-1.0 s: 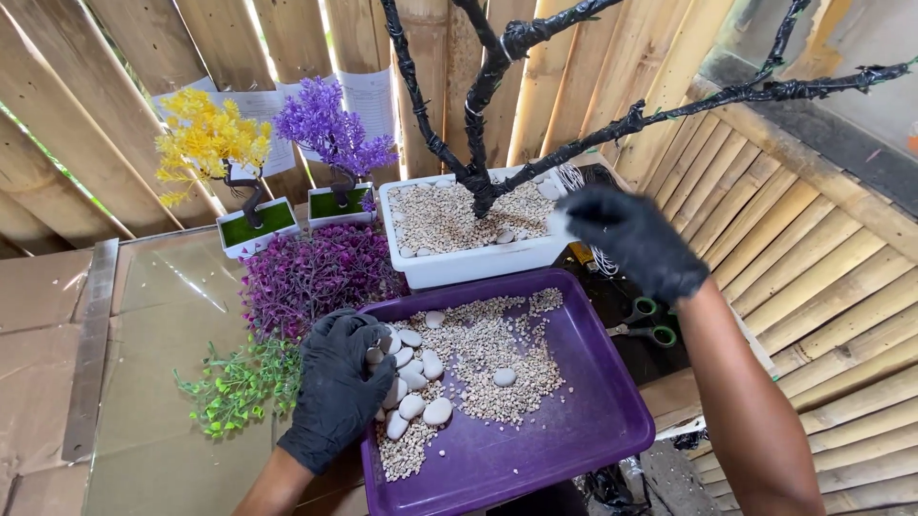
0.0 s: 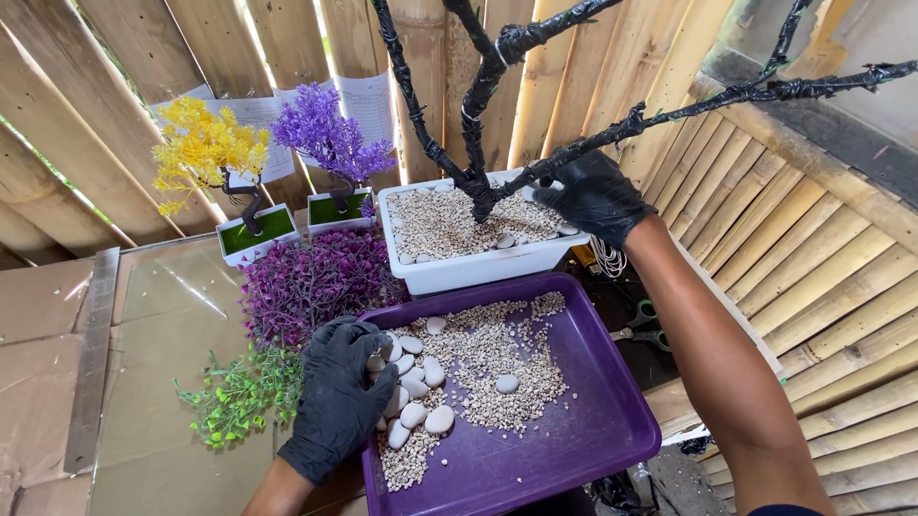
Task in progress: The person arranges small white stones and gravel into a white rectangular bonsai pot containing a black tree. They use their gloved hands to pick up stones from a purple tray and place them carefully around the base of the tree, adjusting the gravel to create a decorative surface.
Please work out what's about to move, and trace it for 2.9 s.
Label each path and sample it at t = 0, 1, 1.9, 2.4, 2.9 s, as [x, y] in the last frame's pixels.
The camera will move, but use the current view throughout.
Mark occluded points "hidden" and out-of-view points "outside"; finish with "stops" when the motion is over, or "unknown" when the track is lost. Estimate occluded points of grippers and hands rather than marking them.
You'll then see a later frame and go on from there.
smooth white stone: [548, 186] [532, 189] [523, 195] [521, 196] [528, 192]

